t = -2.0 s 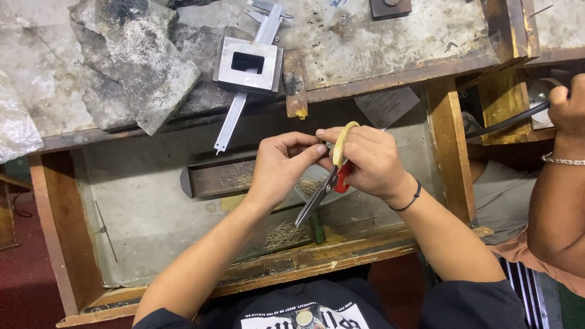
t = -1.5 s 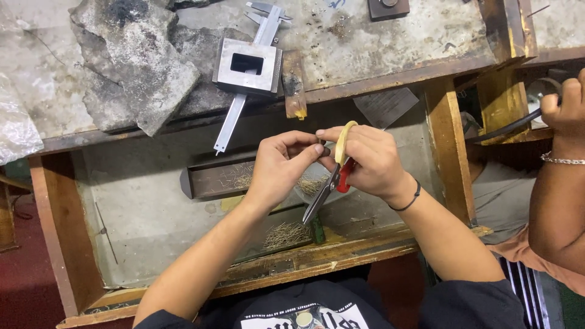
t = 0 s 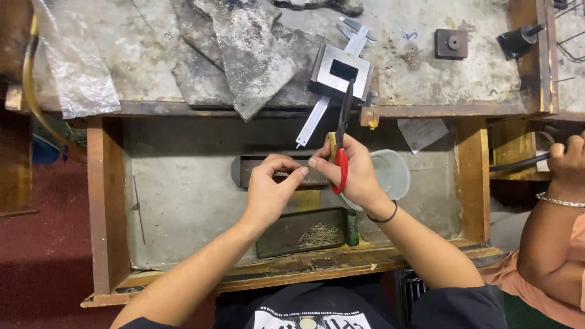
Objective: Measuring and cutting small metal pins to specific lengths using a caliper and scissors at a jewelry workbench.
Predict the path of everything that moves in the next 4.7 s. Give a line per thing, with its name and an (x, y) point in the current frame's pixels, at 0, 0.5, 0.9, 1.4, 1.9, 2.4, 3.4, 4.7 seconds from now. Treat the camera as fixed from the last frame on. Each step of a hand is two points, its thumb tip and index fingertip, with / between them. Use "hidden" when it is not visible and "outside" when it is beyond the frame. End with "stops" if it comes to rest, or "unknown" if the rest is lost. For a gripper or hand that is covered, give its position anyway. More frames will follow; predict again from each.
scissors with red and yellow handles: (340, 141) (350, 145) (384, 219) (399, 222) (420, 234) (498, 273) (534, 260) (470, 225)
small bunch of thin metal pins: (306, 167) (296, 155) (295, 155) (289, 155) (255, 154) (266, 156) (296, 161) (294, 153)
left hand: (304, 170)/(303, 170) (295, 163)/(294, 166) (293, 164)/(286, 169) (283, 162)/(281, 167) (252, 161)/(254, 159) (257, 161)/(255, 159) (294, 170)/(288, 178) (294, 161)/(287, 165)
right hand: (310, 163)/(322, 156) (321, 162)/(328, 155) (380, 224)/(390, 215) (386, 225)/(415, 239) (401, 236)/(425, 244) (492, 260)/(499, 263) (522, 255)/(510, 256) (452, 219)/(452, 222)

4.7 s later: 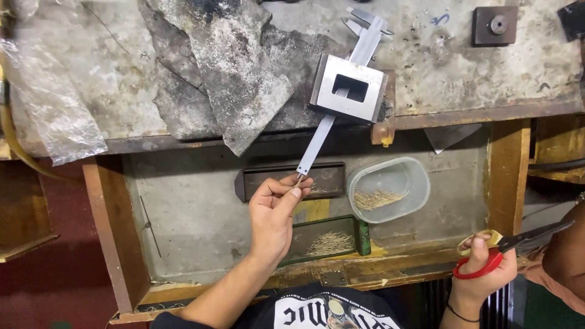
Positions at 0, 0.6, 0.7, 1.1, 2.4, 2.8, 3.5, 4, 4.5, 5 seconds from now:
scissors with red and yellow handles: (500, 245) (496, 243) (494, 243) (494, 242) (467, 241) (368, 226) (348, 205) (348, 203) (346, 202) (349, 223)
small bunch of thin metal pins: (299, 182) (299, 180) (299, 181) (298, 181) (297, 181) (297, 181) (299, 182) (298, 183) (297, 184) (304, 200)
left hand: (299, 190)/(291, 197) (298, 189)/(293, 192) (298, 189)/(292, 193) (297, 190)/(292, 194) (294, 190)/(286, 195) (297, 189)/(290, 192) (298, 189)/(291, 192) (298, 190)/(291, 192) (298, 191)/(291, 194) (301, 209)/(292, 216)
right hand: (480, 237)/(479, 239) (475, 236)/(477, 239) (474, 236)/(476, 238) (474, 235)/(474, 238) (444, 237)/(451, 233) (363, 241)/(368, 230) (341, 229)/(356, 218) (340, 225)/(353, 214) (338, 222)/(352, 214) (340, 238)/(372, 228)

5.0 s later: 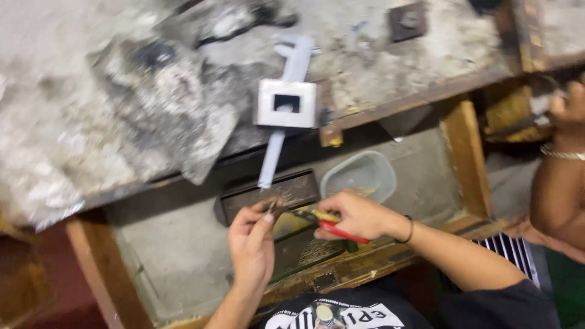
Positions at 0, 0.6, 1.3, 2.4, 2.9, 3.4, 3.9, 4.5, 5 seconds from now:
scissors with red and yellow handles: (320, 220) (327, 235) (322, 235) (321, 251) (319, 248) (313, 243) (305, 232) (324, 236) (402, 223)
small bunch of thin metal pins: (271, 207) (280, 221) (277, 223) (277, 234) (276, 231) (274, 227) (267, 219) (255, 233) hidden
left hand: (271, 217)/(263, 225) (280, 228)/(271, 236) (280, 227)/(271, 232) (277, 239)/(269, 246) (278, 235)/(268, 241) (275, 231)/(267, 238) (269, 222)/(265, 227) (270, 231)/(267, 230) (315, 256)/(315, 252)
right hand: (315, 237)/(342, 220) (322, 252)/(349, 240) (317, 256)/(333, 250) (315, 269)/(328, 264) (313, 265)/(327, 259) (308, 259)/(322, 256) (296, 248)/(316, 251) (315, 249)/(328, 250) (384, 229)/(389, 232)

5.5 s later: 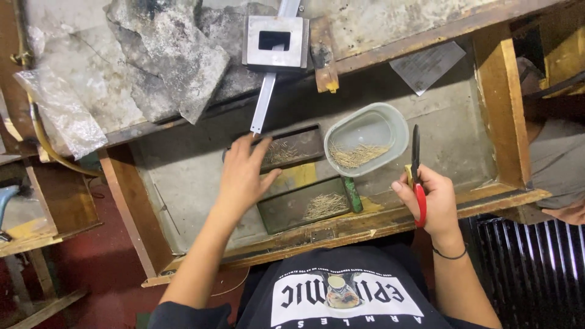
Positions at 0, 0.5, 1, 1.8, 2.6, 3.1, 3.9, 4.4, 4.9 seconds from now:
scissors with red and yellow handles: (415, 177) (409, 174) (414, 170) (430, 169) (428, 166) (407, 143) (446, 137) (443, 146) (438, 142)
small bunch of thin metal pins: hidden hidden hidden hidden hidden (375, 149) (373, 149) (375, 150) (387, 153)
left hand: (276, 169)/(267, 140) (276, 171)/(267, 133) (357, 157)/(356, 151) (364, 153)/(362, 150) (364, 150)/(366, 148) (374, 151)/(374, 150) (359, 153)/(362, 151) (364, 152)/(363, 152) (379, 148)/(381, 147)
right hand: (394, 183)/(400, 188) (388, 180)/(393, 184) (394, 176)/(398, 176) (411, 175)/(411, 179) (408, 172)/(409, 175) (390, 149)/(405, 146) (437, 157)/(454, 148) (443, 164)/(458, 157) (399, 160)/(401, 145)

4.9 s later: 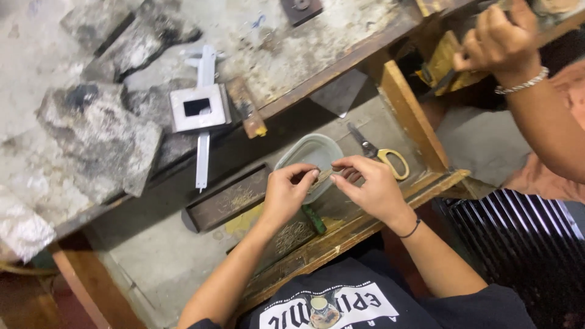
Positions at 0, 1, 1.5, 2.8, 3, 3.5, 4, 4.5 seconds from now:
small bunch of thin metal pins: (324, 175) (306, 173) (306, 173) (310, 170) (309, 170) (306, 172) (308, 174) (299, 182)
left hand: (317, 172)/(319, 171) (301, 168)/(307, 166) (305, 167)/(314, 168) (303, 167)/(313, 169) (302, 166)/(309, 170) (302, 170)/(307, 167) (304, 176)/(305, 169) (297, 183)/(296, 177)
right hand: (335, 178)/(332, 165) (301, 179)/(299, 164) (300, 177)/(296, 161) (296, 176)/(298, 161) (297, 176)/(297, 161) (298, 177)/(295, 161) (299, 180)/(296, 161) (377, 174)/(389, 162)

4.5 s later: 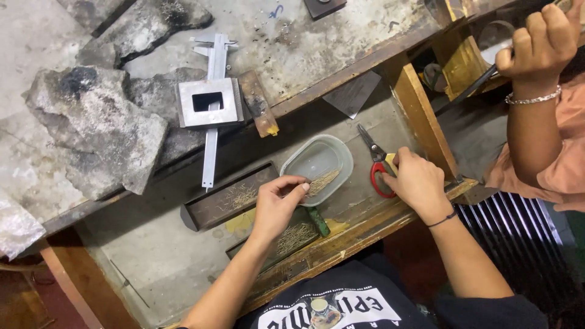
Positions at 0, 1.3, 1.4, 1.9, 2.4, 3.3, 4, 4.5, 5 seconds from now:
scissors with red and yellow handles: (379, 157) (328, 202) (327, 202) (323, 167) (275, 168) (249, 154) (285, 155) (283, 158) (281, 159)
small bunch of thin metal pins: (310, 186) (312, 187) (311, 186) (298, 190) (254, 200) (211, 194) stops
left hand: (307, 186)/(306, 180) (311, 193)/(310, 187) (311, 191)/(310, 185) (300, 196)/(298, 191) (254, 205)/(253, 203) (213, 201)/(213, 206) (208, 200)/(205, 206) stops
right hand: (386, 179)/(398, 167) (305, 198)/(320, 197) (304, 197)/(319, 196) (300, 189)/(314, 179) (255, 189)/(269, 178) (230, 176)/(244, 166) (270, 175)/(282, 166) (268, 177)/(279, 169) (268, 179)/(278, 170)

